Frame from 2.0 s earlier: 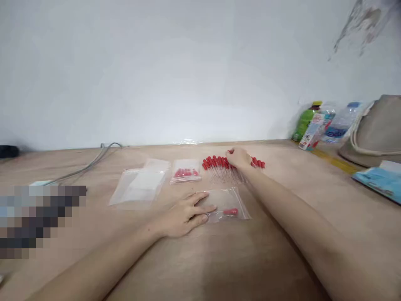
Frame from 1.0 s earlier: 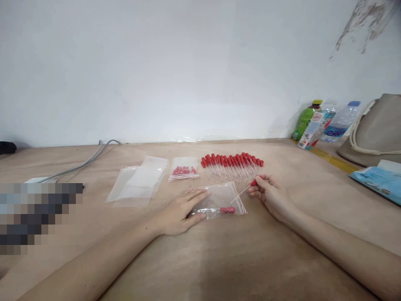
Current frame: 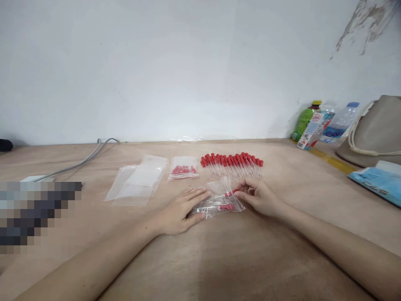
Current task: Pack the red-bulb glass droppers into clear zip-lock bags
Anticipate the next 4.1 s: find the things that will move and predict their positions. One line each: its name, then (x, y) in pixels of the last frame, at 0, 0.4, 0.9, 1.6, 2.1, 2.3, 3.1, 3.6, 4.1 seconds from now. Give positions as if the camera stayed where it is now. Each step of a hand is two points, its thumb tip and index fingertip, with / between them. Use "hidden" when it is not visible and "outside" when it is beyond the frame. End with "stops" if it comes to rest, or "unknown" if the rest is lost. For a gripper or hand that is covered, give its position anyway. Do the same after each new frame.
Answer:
red-bulb glass dropper: hidden hidden hidden hidden hidden hidden (227, 159) (252, 177) (231, 191)
right hand: (235, 194)/(236, 194) (234, 200)/(234, 199) (238, 208)/(237, 199) (238, 201)/(240, 201) (240, 193)/(237, 195) (237, 171)/(237, 174) (223, 158)/(226, 160) (248, 173)/(261, 161) (243, 187)/(242, 185)

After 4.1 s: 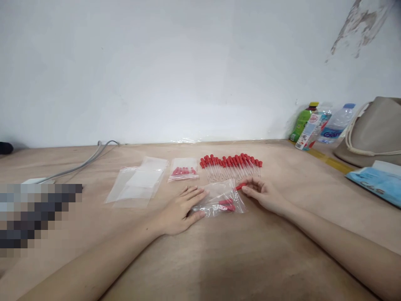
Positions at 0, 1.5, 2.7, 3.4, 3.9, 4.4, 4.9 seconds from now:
red-bulb glass dropper: (231, 191) (219, 201) (219, 201) hidden hidden hidden hidden
red-bulb glass dropper: hidden (228, 168) (232, 192) (218, 198) stops
red-bulb glass dropper: hidden hidden hidden hidden hidden (227, 170) (253, 180)
right hand: (242, 188)/(242, 186) (225, 167)/(225, 165) (240, 194)/(239, 191) (233, 194)/(234, 198) (225, 169)/(225, 166) (222, 166)/(223, 158) (252, 173)/(261, 169)

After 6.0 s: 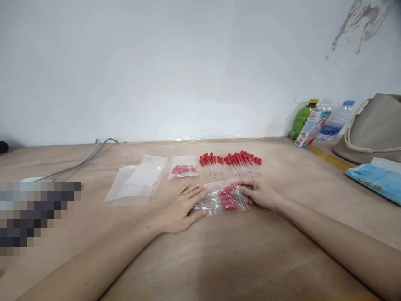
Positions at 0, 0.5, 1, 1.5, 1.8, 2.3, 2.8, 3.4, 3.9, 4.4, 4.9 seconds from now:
clear zip-lock bag: (221, 197) (221, 197) (221, 197) (221, 197) (223, 200) (213, 161) (186, 166) stops
clear zip-lock bag: hidden hidden hidden hidden (149, 170) (149, 170) (151, 169) (159, 168) (209, 208) stops
red-bulb glass dropper: hidden hidden hidden hidden hidden hidden hidden hidden hidden (223, 161) (241, 184)
right hand: (235, 188)/(229, 189) (230, 188)/(230, 188) (232, 192)/(229, 195) (236, 178)/(237, 183) (231, 189)/(231, 193) (228, 154)/(229, 154) (196, 167)/(195, 172) (236, 168)/(238, 171) (222, 167)/(220, 167) (220, 163)/(224, 151) (238, 179)/(247, 169)

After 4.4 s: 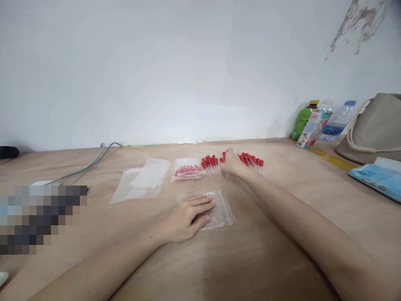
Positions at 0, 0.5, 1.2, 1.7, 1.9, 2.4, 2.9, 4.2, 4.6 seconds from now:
clear zip-lock bag: (210, 209) (212, 208) (211, 207) (211, 205) (212, 206) (219, 203) stops
red-bulb glass dropper: (225, 163) (243, 186) (238, 187) (226, 200) (226, 202) (224, 206) (221, 213) stops
red-bulb glass dropper: hidden hidden hidden hidden hidden hidden hidden (252, 176) (240, 192)
left hand: (209, 219)/(218, 204) (212, 217)/(220, 202) (211, 216)/(219, 196) (210, 213)/(216, 193) (208, 208)/(214, 198) (207, 220)/(215, 202) (206, 219)/(216, 204) (206, 219)/(217, 208) (206, 218)/(215, 199)
right hand: (222, 165)/(226, 153) (240, 181)/(249, 170) (242, 181)/(245, 178) (236, 199)/(233, 199) (234, 203)/(234, 200) (238, 205)/(231, 197) (238, 207)/(238, 211) (250, 171)/(256, 154) (249, 183)/(253, 181)

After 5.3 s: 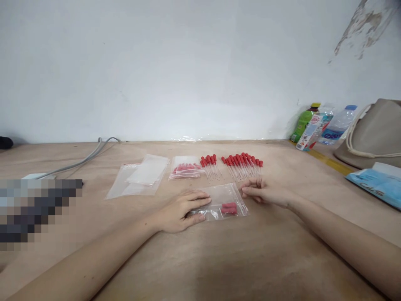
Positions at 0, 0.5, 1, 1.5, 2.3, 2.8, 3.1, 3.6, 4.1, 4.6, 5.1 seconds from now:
red-bulb glass dropper: hidden (219, 165) (233, 172) (255, 181) (235, 197) (225, 200) (218, 202) stops
red-bulb glass dropper: hidden hidden hidden hidden hidden hidden hidden (225, 168) (235, 165) (240, 186) (231, 192)
right hand: (241, 190)/(239, 191) (215, 163)/(219, 159) unknown

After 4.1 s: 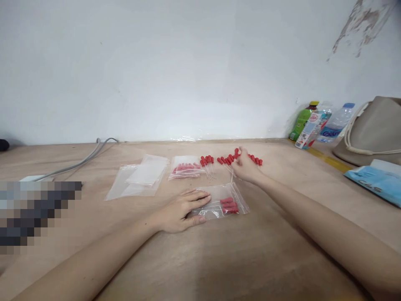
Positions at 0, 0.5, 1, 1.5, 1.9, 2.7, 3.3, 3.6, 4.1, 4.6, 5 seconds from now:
red-bulb glass dropper: (234, 165) (240, 185) (231, 192) (220, 197) (216, 195) (216, 195) (216, 195) (216, 195) (216, 195) (216, 195) hidden
red-bulb glass dropper: hidden hidden hidden hidden hidden hidden (218, 168) (239, 165) (240, 182) (228, 192) (219, 196)
right hand: (232, 165)/(236, 151) (245, 177)/(250, 174) (240, 191)/(240, 189) (234, 194)/(231, 188) (232, 187)/(235, 193) (236, 183)/(238, 183) (220, 166)/(219, 160) (238, 161)/(242, 146) (246, 176)/(250, 173) (236, 193)/(235, 190) (232, 190)/(234, 188)

